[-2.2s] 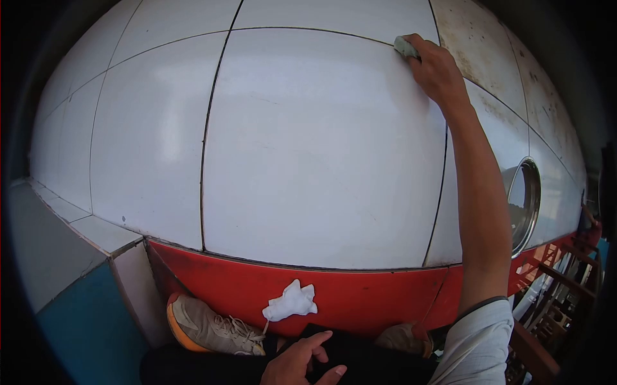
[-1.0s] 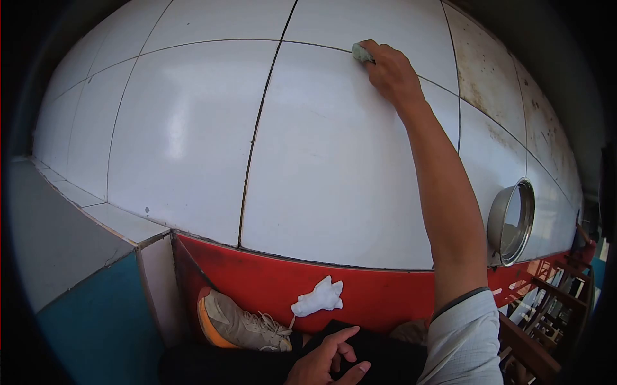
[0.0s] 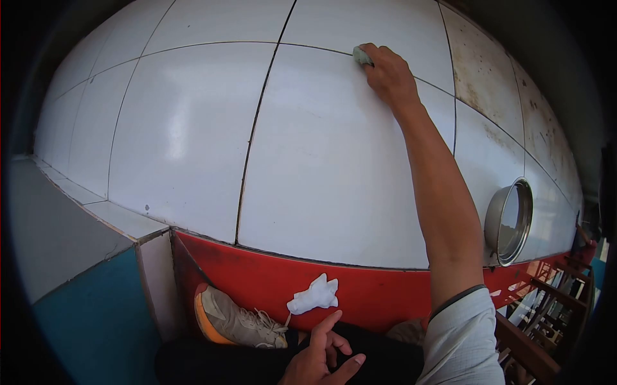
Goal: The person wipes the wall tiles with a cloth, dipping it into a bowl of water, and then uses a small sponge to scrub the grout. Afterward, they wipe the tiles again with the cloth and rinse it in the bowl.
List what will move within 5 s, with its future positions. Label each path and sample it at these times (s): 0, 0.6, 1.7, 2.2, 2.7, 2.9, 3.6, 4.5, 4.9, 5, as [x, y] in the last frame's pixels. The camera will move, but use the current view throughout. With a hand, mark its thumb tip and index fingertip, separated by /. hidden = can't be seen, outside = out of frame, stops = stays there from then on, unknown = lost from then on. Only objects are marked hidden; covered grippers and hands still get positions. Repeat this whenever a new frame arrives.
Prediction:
small pale green sponge: [362, 56] [362, 55] [287, 42] [271, 76] [271, 64] [261, 98] [268, 64] [249, 129] [249, 146] [251, 118]
left hand: [362, 358]/[339, 313] [356, 363]/[321, 309] [340, 376]/[306, 316] [330, 382]/[297, 316] outside/[296, 322] outside/[300, 322] outside/[295, 321] stops
right hand: [372, 62]/[364, 51] [373, 62]/[368, 55] [302, 47]/[297, 41] [286, 79]/[272, 66] [282, 72]/[273, 60] [274, 101]/[264, 88] [275, 72]/[273, 63] [257, 136]/[257, 122] [255, 151]/[251, 134] [257, 129]/[258, 117]

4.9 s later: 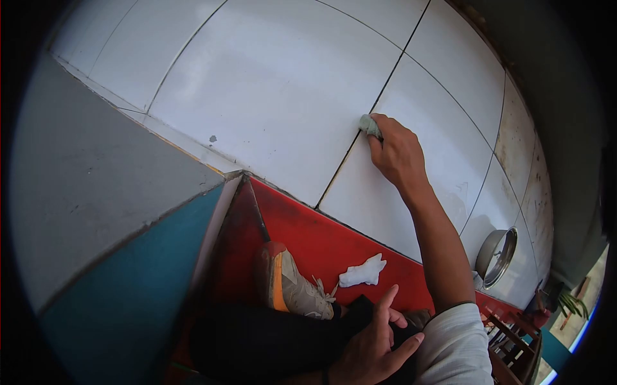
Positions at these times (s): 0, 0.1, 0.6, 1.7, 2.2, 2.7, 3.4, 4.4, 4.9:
small pale green sponge: [369, 126] [379, 104] [374, 118] [345, 164] [341, 173] [335, 185] [333, 188] [380, 111] [407, 60]
right hand: [374, 133]/[376, 118] [381, 116]/[384, 107] [385, 126]/[388, 121] [357, 169]/[360, 157] [352, 181]/[350, 163] [345, 196]/[342, 176] [338, 204]/[335, 182] [383, 120]/[386, 110] [405, 64]/[409, 61]

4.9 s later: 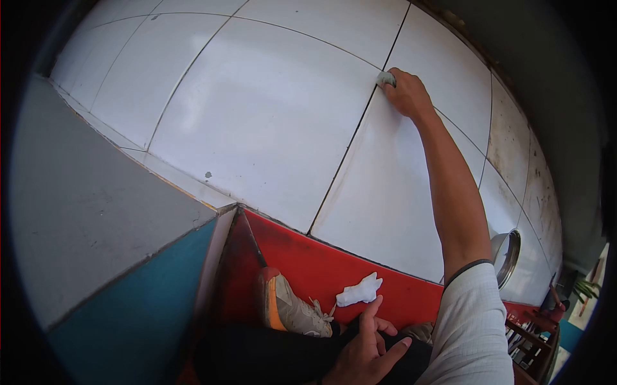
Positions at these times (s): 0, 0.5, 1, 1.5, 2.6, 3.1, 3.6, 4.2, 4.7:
small pale green sponge: [386, 80] [391, 69] [436, 101] [416, 84] [425, 91] [450, 113] hidden hidden hidden
left hand: [408, 344]/[377, 297] [404, 336]/[378, 300] [409, 338]/[385, 303] [404, 335]/[382, 300] [410, 334]/[390, 301] [407, 338]/[388, 302] [403, 335]/[384, 301] stops
right hand: [384, 84]/[388, 80] [389, 79]/[394, 80] [431, 103]/[435, 102] [419, 95]/[418, 93] [425, 102]/[426, 102] [446, 115]/[449, 118] [422, 98]/[423, 100] [409, 91]/[410, 94] [457, 125]/[457, 128]

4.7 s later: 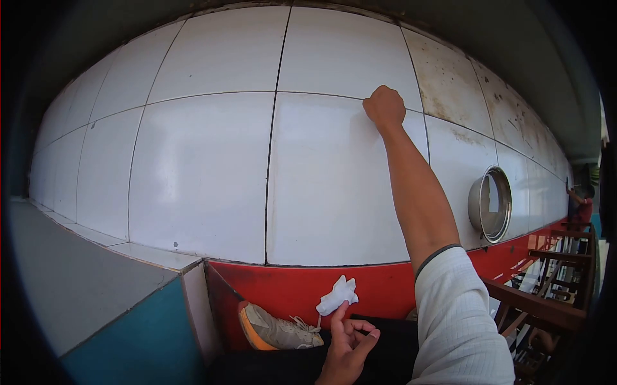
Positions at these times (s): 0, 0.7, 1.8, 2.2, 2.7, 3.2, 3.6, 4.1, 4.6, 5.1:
small pale green sponge: hidden hidden hidden [293, 88] [508, 204] [486, 205] [508, 222] [479, 289] [466, 291] [466, 291]
left hand: [371, 333]/[347, 301] [369, 328]/[346, 300] [375, 327]/[354, 299] [373, 325]/[352, 302] [385, 309]/[359, 288] [385, 300]/[362, 282] [399, 296]/[376, 274] [326, 354]/[286, 318] [304, 301]/[273, 273] [295, 293]/[263, 267]
right hand: [370, 101]/[372, 104] [403, 104]/[407, 105] [353, 99]/[355, 103] [298, 100]/[302, 99] [513, 188]/[503, 197] [483, 210]/[486, 207] [508, 222]/[507, 216] [477, 289]/[482, 277] [388, 317]/[393, 304] [335, 296]/[337, 290]

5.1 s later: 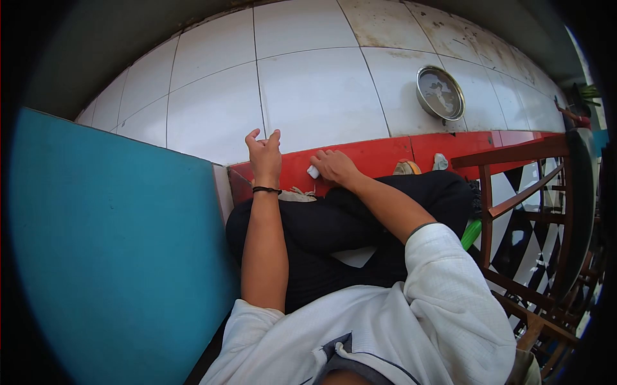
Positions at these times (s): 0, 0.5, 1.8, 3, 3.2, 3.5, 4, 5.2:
white cloth: [314, 170] [324, 151] [333, 166] [403, 111] [348, 82] [347, 112] [358, 101] [337, 119]
left hand: [276, 133]/[260, 133] [303, 147]/[295, 149] [324, 154]/[325, 150] [321, 157]/[314, 145] [319, 156]/[310, 144] [317, 158]/[308, 145] [317, 154]/[305, 141] [313, 153]/[299, 139]
right hand: [318, 166]/[319, 163] [318, 147]/[316, 143] [326, 158]/[320, 157] [394, 103]/[403, 100] [342, 88]/[344, 76] [354, 114]/[350, 103] [355, 110]/[356, 99] [337, 121]/[340, 118]

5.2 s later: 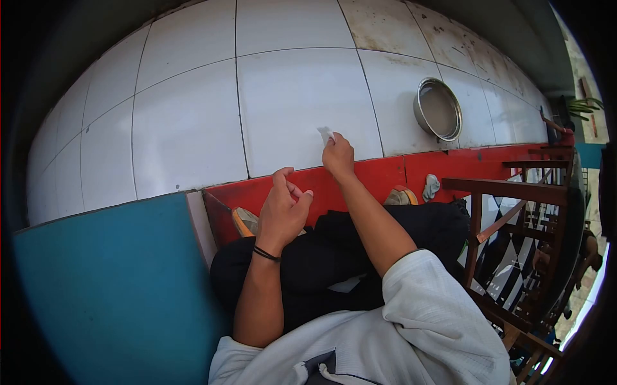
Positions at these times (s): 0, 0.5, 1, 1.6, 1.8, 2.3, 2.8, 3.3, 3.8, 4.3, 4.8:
white cloth: [329, 136] [383, 67] [333, 46] [292, 47] [277, 49] [242, 58] [238, 88] [248, 139] [296, 140] [447, 102] [433, 104]
left hand: [309, 193]/[290, 173] [322, 210]/[303, 176] [294, 204]/[282, 174] [290, 204]/[276, 175] [289, 205]/[274, 174] [289, 206]/[273, 176] [290, 211]/[274, 181] [307, 215]/[281, 186] [330, 241]/[327, 228] [323, 218]/[318, 205] [314, 208]/[309, 195]
right hand: [330, 140]/[332, 135] [385, 68]/[389, 66] [327, 50]/[335, 46] [283, 55]/[293, 44] [270, 57]/[279, 45] [239, 68]/[238, 56] [242, 99]/[236, 87] [253, 150]/[244, 136] [304, 127]/[287, 133] [442, 106]/[440, 107] [437, 110]/[436, 108]

